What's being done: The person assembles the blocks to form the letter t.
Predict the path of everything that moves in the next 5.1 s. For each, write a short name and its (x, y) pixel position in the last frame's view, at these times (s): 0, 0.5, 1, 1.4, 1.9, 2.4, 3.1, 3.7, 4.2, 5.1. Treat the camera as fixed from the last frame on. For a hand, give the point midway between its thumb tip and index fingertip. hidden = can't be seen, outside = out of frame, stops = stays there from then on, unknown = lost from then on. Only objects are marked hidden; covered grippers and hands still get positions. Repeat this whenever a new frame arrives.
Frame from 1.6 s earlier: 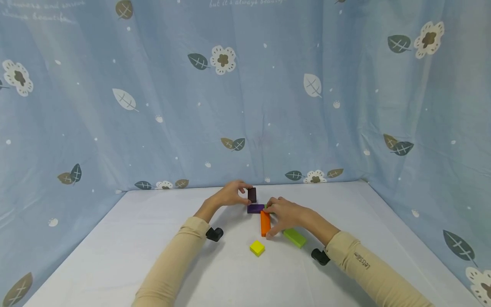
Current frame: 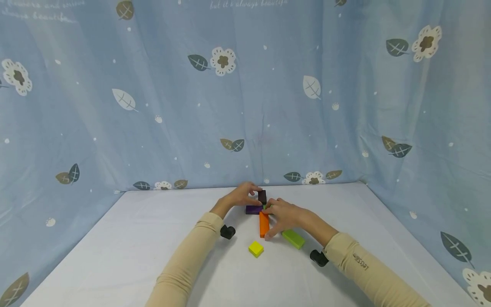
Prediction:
left hand: (261, 198) (261, 199) (262, 202) (262, 203) (261, 203) (260, 203) (264, 217) stops
right hand: (262, 228) (262, 228) (262, 228) (262, 228) (262, 229) (262, 229) (261, 228) (261, 227) (263, 228) (262, 248)

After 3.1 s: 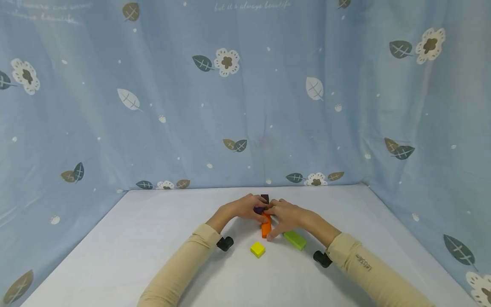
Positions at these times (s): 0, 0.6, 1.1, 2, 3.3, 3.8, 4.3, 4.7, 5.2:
small yellow block: (258, 249) (258, 249) (258, 249) (258, 249) (258, 249) (258, 249) (259, 250) (262, 246) (268, 244)
right hand: (263, 229) (263, 227) (265, 228) (264, 248) (260, 256) (259, 256) (260, 257) (263, 253) (270, 252)

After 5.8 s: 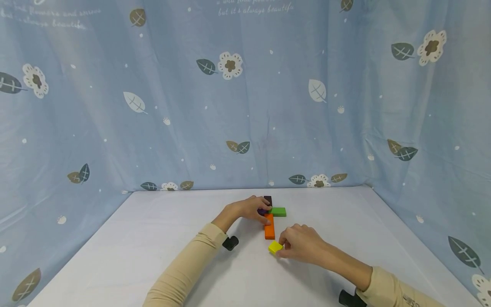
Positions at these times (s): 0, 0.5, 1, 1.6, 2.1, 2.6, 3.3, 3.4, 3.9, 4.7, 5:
right hand: (277, 255) (278, 254) (277, 252) (278, 251) (277, 251) (278, 247) (290, 238) (291, 238) (294, 242) stops

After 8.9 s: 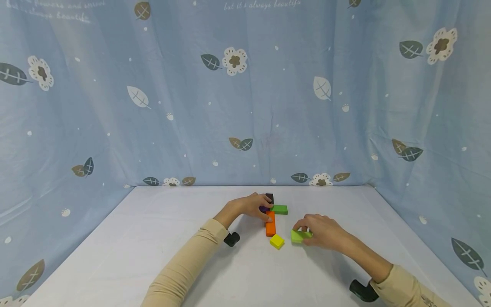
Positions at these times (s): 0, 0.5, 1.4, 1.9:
lime green block: (301, 237) (299, 239) (296, 246) (295, 247)
right hand: (299, 241) (298, 243) (294, 250) (293, 251)

